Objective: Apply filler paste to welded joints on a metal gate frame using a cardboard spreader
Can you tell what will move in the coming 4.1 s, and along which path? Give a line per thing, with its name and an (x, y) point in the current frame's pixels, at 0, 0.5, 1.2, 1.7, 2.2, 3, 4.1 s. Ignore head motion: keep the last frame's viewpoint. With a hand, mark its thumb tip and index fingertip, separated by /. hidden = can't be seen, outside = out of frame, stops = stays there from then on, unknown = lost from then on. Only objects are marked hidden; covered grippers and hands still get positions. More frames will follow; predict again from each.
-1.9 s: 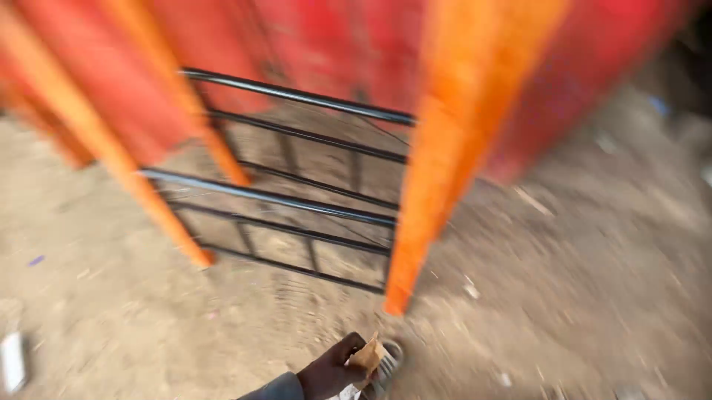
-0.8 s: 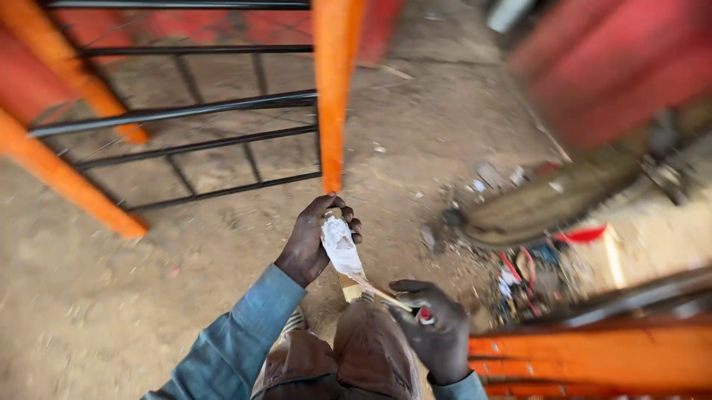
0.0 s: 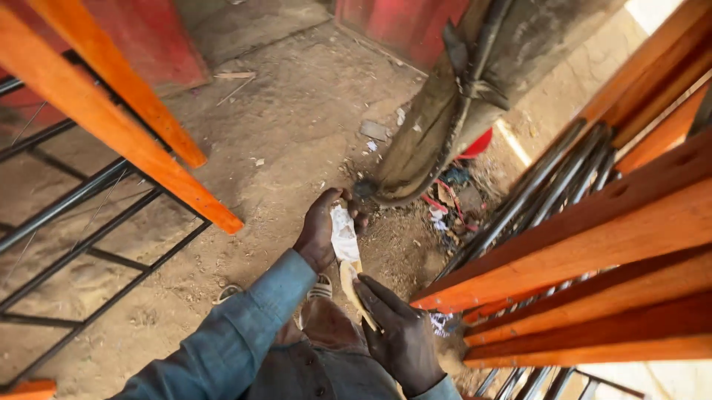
rectangular cardboard piece: (345, 239) (372, 219) (369, 211) (363, 217) (287, 242) outside outside
cardboard spreader with white-coated tip: (356, 293) (372, 265) (372, 244) (409, 227) (331, 241) outside hidden
small tube with red cap: hidden hidden hidden (395, 286) (348, 302) hidden hidden
left hand: (343, 190)/(351, 199) (377, 172)/(383, 183) (373, 172)/(378, 180) (360, 162)/(364, 179) (274, 198)/(275, 209) outside outside
right hand: (369, 315)/(353, 281) (377, 294)/(374, 252) (376, 268)/(372, 235) (400, 243)/(392, 248) (339, 249)/(312, 266) outside unknown

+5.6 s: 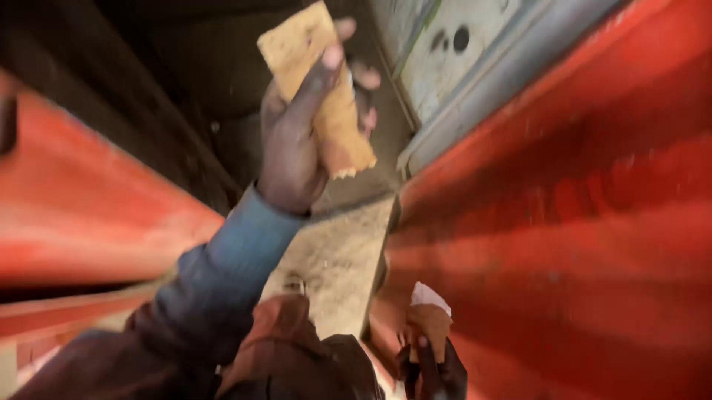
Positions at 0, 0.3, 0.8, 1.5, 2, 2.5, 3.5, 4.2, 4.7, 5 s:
rectangular cardboard piece: (318, 91) outside outside outside outside outside outside outside outside outside
cardboard spreader with white-coated tip: (428, 317) (421, 156) outside outside outside outside outside outside outside outside
small tube with red cap: hidden (411, 227) outside hidden hidden hidden outside outside outside outside
left hand: (332, 51)/(352, 23) outside outside outside outside outside outside outside outside outside
right hand: (419, 335)/(414, 323) (414, 169)/(402, 190) outside outside outside outside outside outside outside outside

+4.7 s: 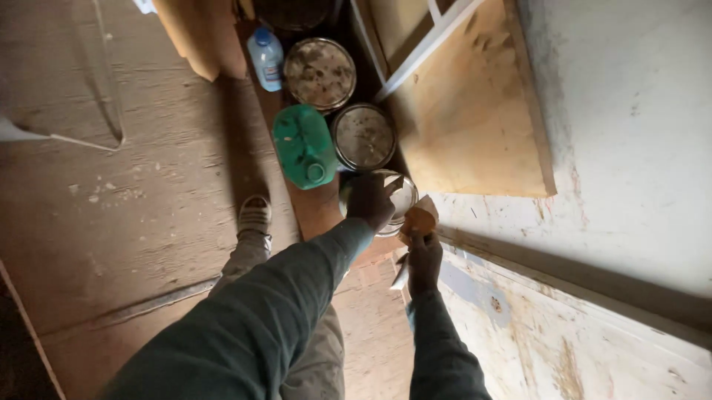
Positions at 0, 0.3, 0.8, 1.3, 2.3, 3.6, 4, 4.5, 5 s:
rectangular cardboard piece: (393, 186) (394, 183) (385, 185) (352, 188) (374, 227) (376, 247) (344, 266) (344, 220) (362, 228)
cardboard spreader with white-coated tip: (421, 219) (418, 218) (417, 217) (408, 204) (392, 165) (369, 193) (383, 214) (391, 187) (384, 187)
small tube with red cap: (402, 274) (392, 270) (394, 270) hidden hidden (400, 248) (398, 272) hidden hidden
small filler tin: (392, 200) (392, 200) (392, 200) (384, 198) (380, 195) (385, 176) stops
small round tin lid: (397, 197) (397, 197) (397, 197) (390, 200) (387, 197) (363, 215) (343, 236) (351, 202) (366, 209)
left hand: (390, 194)/(389, 182) (390, 193)/(386, 185) (383, 195)/(376, 193) (362, 189)/(358, 187) (358, 190)/(361, 215) (346, 186)/(365, 203) (338, 209)/(342, 218) (354, 178)/(342, 184) (366, 183)/(359, 196)
right hand: (414, 226)/(413, 235) (412, 223)/(408, 232) (413, 222)/(409, 231) (413, 208)/(414, 210) (409, 167)/(399, 160) (362, 204)/(372, 203) (379, 228)/(390, 220) (397, 186)/(399, 189) (384, 189)/(392, 191)

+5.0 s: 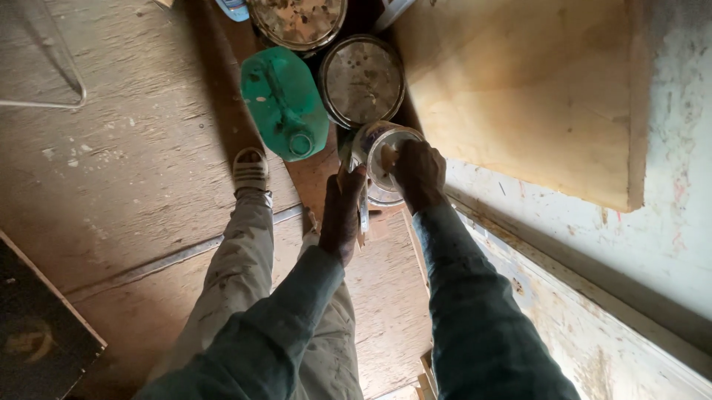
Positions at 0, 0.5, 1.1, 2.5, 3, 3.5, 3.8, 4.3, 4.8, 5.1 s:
rectangular cardboard piece: (360, 222) (361, 218) (355, 211) (405, 155) (332, 131) (330, 184) (328, 178) (330, 142) (394, 158) (391, 159)
cardboard spreader with white-coated tip: (388, 158) (383, 163) (388, 167) (478, 232) (441, 209) (397, 179) (399, 189) (425, 190) (486, 242) (490, 244)
small tube with red cap: hidden hidden hidden (456, 294) (440, 272) (426, 241) (428, 249) (443, 254) (474, 307) (478, 310)
small round tin lid: (364, 203) (362, 198) (357, 191) hidden hidden (347, 184) (345, 180) (352, 174) (366, 166) (375, 160)
left hand: (363, 167)/(356, 177) (360, 159)/(358, 174) (355, 151)/(354, 161) (422, 181)/(408, 132) (377, 132)/(367, 135) (362, 145)/(340, 139) (349, 138)/(337, 145) (369, 145)/(357, 131) (419, 184)/(420, 137) (415, 183)/(421, 145)
right hand: (389, 161)/(398, 161) (387, 154)/(396, 156) (398, 169)/(396, 161) (480, 247)/(483, 231) (449, 221)/(455, 214) (406, 185)/(411, 172) (409, 195)/(415, 182) (436, 201)/(443, 187) (489, 260)/(489, 239) (494, 265)/(494, 244)

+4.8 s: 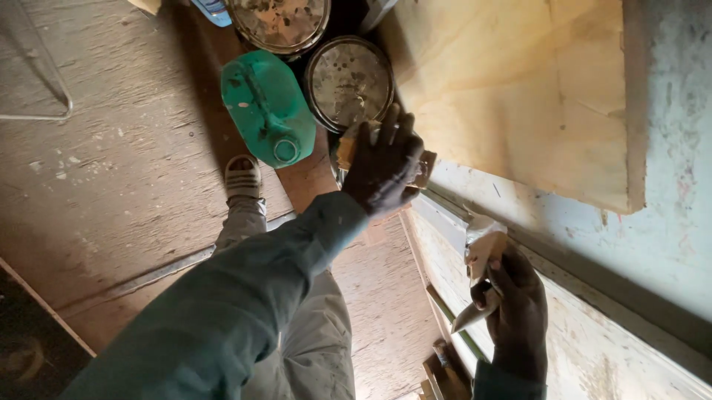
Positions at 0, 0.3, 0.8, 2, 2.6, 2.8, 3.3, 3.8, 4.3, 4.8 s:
rectangular cardboard piece: (386, 159) (383, 159) (372, 164) (359, 162) (403, 183) (374, 288) outside outside outside outside
cardboard spreader with white-coated tip: (484, 244) (488, 246) (494, 245) (497, 296) (491, 334) outside outside outside outside outside
small tube with red cap: (473, 313) (478, 316) (483, 316) (481, 377) outside outside outside outside outside outside
small round tin lid: (357, 167) (366, 162) (380, 152) (396, 165) (398, 168) (399, 170) (399, 170) (399, 170) hidden hidden
left hand: (413, 185)/(412, 136) (410, 183)/(414, 144) (417, 154)/(416, 152) (408, 158)/(398, 159) (429, 179)/(408, 131) (400, 195)/(442, 234) outside outside outside outside
right hand: (488, 263)/(488, 240) (493, 268)/(493, 246) (500, 267)/(503, 243) (503, 321)/(495, 294) (504, 362)/(500, 330) outside outside outside outside outside

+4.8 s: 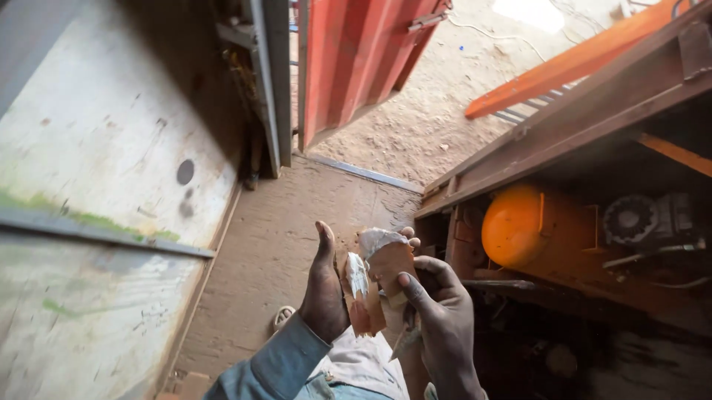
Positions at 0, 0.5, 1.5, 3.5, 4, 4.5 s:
rectangular cardboard piece: (358, 284) (434, 159) outside outside outside outside
cardboard spreader with white-coated tip: (388, 258) (467, 154) outside outside outside outside
left hand: (319, 218)/(410, 228) (423, 103)/(477, 134) outside outside outside outside
right hand: (405, 276)/(414, 263) (482, 157)/(482, 148) (492, 64)/(476, 64) unknown

